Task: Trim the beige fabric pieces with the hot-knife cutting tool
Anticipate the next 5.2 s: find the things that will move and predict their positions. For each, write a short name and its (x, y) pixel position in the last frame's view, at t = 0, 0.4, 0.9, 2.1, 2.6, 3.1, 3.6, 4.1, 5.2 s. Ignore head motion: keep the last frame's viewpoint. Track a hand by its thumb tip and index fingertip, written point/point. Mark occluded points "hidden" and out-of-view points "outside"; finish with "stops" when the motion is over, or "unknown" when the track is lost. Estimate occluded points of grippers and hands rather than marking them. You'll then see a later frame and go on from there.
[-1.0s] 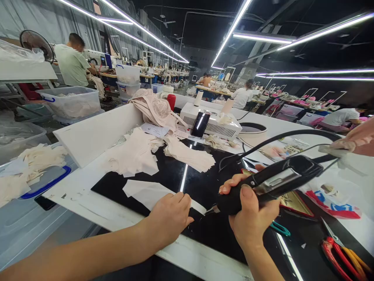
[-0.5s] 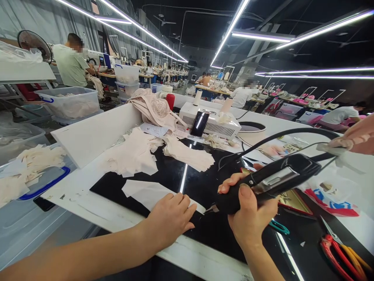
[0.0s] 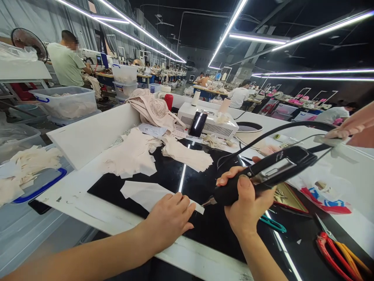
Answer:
black hot-knife cutting tool: (264, 174) (246, 168) (258, 172) (248, 171) (258, 175) (257, 175) (268, 186) (268, 192) (269, 192)
beige fabric piece: (154, 194) (153, 195) (153, 195) (153, 192) (153, 193) (154, 191) (163, 188) (166, 187) (168, 186)
left hand: (192, 228)/(192, 206) (192, 229)/(192, 206) (192, 228)/(194, 206) (188, 227)/(189, 202) (188, 226)/(189, 203) (184, 211)/(189, 201) (164, 208)/(179, 210) (188, 214)/(188, 205) (188, 214)/(187, 205)
right hand: (237, 172)/(252, 163) (224, 168)/(237, 155) (234, 170)/(247, 162) (222, 171)/(235, 161) (230, 174)/(246, 163) (230, 174)/(246, 161) (232, 185)/(251, 173) (231, 189)/(252, 177) (233, 188)/(250, 176)

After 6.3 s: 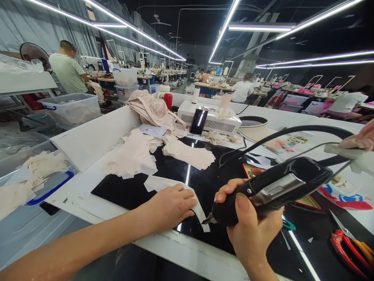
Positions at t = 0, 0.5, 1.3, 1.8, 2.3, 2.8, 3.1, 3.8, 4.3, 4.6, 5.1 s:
black hot-knife cutting tool: (273, 188) (273, 189) (283, 179) (266, 175) (270, 173) (263, 174) (257, 170) (254, 162) (243, 159) (249, 160) (245, 161)
left hand: (194, 213)/(196, 206) (195, 227)/(199, 213) (196, 240)/(202, 220) (193, 236)/(202, 219) (195, 237)/(202, 220) (195, 237)/(202, 220) (195, 237)/(202, 220) (196, 237)/(202, 220) (196, 237)/(203, 220) (197, 237)/(203, 219) (195, 232)/(202, 216)
right hand: (234, 188)/(251, 173) (236, 188)/(252, 175) (247, 176)/(266, 166) (234, 175)/(250, 162) (238, 172)/(255, 159) (234, 172)/(251, 158) (229, 170)/(246, 158) (229, 162)/(244, 149) (221, 158)/(237, 147) (225, 159)/(240, 149) (223, 162)/(237, 152)

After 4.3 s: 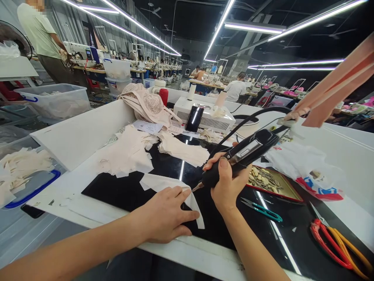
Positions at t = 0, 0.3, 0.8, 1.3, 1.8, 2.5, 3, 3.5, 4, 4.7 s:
black hot-knife cutting tool: (240, 157) (245, 158) (242, 159) (258, 159) (267, 184) (255, 184) (254, 180) (258, 181) (260, 180) (251, 173)
beige fabric piece: (167, 183) (167, 183) (167, 183) (183, 191) (182, 199) (180, 201) (175, 204) (175, 190) stops
left hand: (192, 234)/(198, 216) (193, 233)/(198, 215) (191, 228)/(198, 212) (166, 202)/(171, 201) (174, 206)/(170, 212) (171, 209)/(175, 208) (168, 202)/(160, 210) (187, 218)/(189, 222) (183, 217)/(188, 218) (184, 217)/(188, 217)
right hand: (219, 156)/(233, 145) (223, 157)/(236, 147) (220, 159)/(234, 150) (233, 157)/(242, 152) (240, 185)/(248, 166) (226, 186)/(236, 171) (226, 181)/(236, 165) (228, 183)/(239, 167) (231, 185)/(239, 165) (225, 175)/(235, 160)

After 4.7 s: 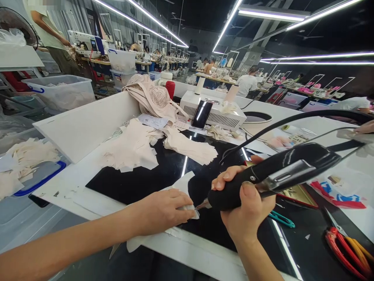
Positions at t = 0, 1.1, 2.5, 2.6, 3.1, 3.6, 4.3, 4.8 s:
black hot-knife cutting tool: (273, 176) (275, 177) (279, 180) (279, 179) (279, 179) (275, 172) (279, 180) (281, 180)
beige fabric piece: (181, 188) (170, 222) (168, 225) stops
left hand: (189, 216)/(194, 216) (184, 202)/(188, 201) (178, 219)/(190, 210) (178, 219)/(190, 210) (180, 220)/(192, 209) (180, 220)/(191, 210) stops

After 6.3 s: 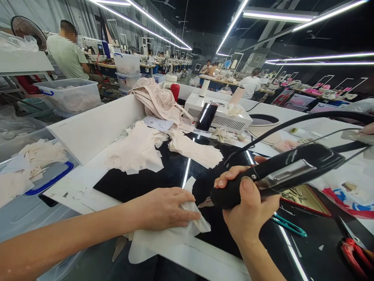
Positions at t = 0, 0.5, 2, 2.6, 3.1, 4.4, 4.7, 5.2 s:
black hot-knife cutting tool: (276, 175) (268, 170) (248, 156) (269, 153) (317, 166) stops
beige fabric piece: (173, 232) (173, 232) (174, 218) (170, 225) (178, 243) outside (171, 264) (176, 241)
left hand: (189, 224)/(200, 218) (189, 224)/(201, 217) (182, 211)/(189, 201) (194, 205)/(197, 201) (198, 196)/(192, 202) (181, 215)/(164, 223) (171, 203)/(154, 210) (172, 195)/(162, 199)
right hand: (239, 172)/(256, 161) (234, 168)/(251, 158) (221, 156)/(237, 146) (240, 156)/(252, 149) (225, 217)/(213, 202) (177, 227)/(178, 234) (178, 225)/(179, 230) (177, 214)/(180, 219)

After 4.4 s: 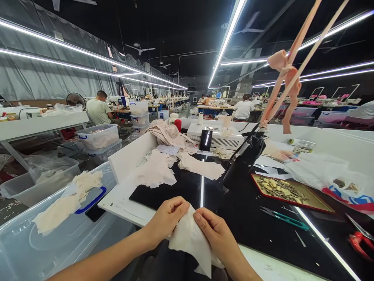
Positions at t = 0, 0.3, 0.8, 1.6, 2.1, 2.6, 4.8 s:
beige fabric piece: (191, 237) (191, 230) (192, 219) (201, 149) (198, 166) (202, 168) (202, 168)
beige fabric piece: hidden hidden hidden (159, 177) (159, 177) (158, 175) (186, 214)
left hand: (193, 202)/(184, 217) (186, 195)/(175, 209) (186, 192)/(180, 203) (188, 151)/(187, 153) (177, 156)/(176, 159) (158, 159)/(155, 156) (188, 197)/(184, 204)
right hand: (192, 212)/(195, 227) (193, 215)/(196, 228) (192, 207)/(196, 219) (217, 157)/(213, 156) (219, 176)/(209, 171) (203, 189)/(195, 189) (189, 212)/(186, 212)

